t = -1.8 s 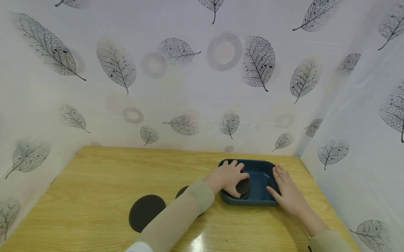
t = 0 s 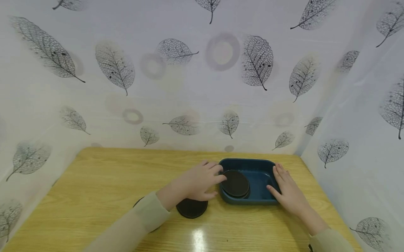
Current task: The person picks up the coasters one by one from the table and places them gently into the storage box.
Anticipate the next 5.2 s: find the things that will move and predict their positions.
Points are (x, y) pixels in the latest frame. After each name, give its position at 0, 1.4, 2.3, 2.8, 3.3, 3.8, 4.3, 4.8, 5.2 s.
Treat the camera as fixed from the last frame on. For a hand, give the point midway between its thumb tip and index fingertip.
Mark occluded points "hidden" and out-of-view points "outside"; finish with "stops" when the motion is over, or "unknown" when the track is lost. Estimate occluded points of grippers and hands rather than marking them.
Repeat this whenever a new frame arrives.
round black coaster: (192, 203) (192, 203) (193, 203) (193, 202) (196, 195) (204, 187) (215, 181) (228, 177) (237, 177)
left hand: (222, 187) (204, 210) (203, 210) (202, 209) (205, 201) (213, 194) (223, 188) (236, 184) (246, 184)

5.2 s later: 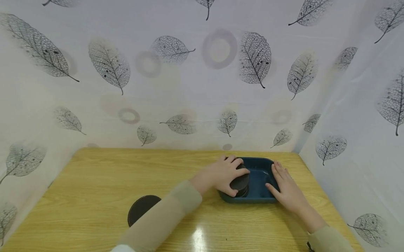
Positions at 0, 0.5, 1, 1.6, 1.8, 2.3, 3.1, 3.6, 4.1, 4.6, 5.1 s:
left hand: (244, 183) (245, 185) (243, 186) (242, 182) (240, 182) (234, 183) (209, 193) (196, 200) (181, 206) (169, 208) (161, 214)

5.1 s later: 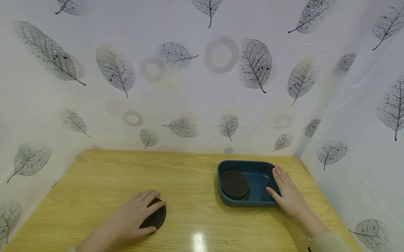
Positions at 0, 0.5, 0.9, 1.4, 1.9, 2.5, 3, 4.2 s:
round black coaster: (148, 216) (149, 215) (149, 215) (153, 211) (161, 204) (179, 194) (199, 188) (236, 179)
left hand: (163, 215) (162, 219) (162, 218) (164, 215) (172, 208) (189, 198) (207, 193) (247, 183)

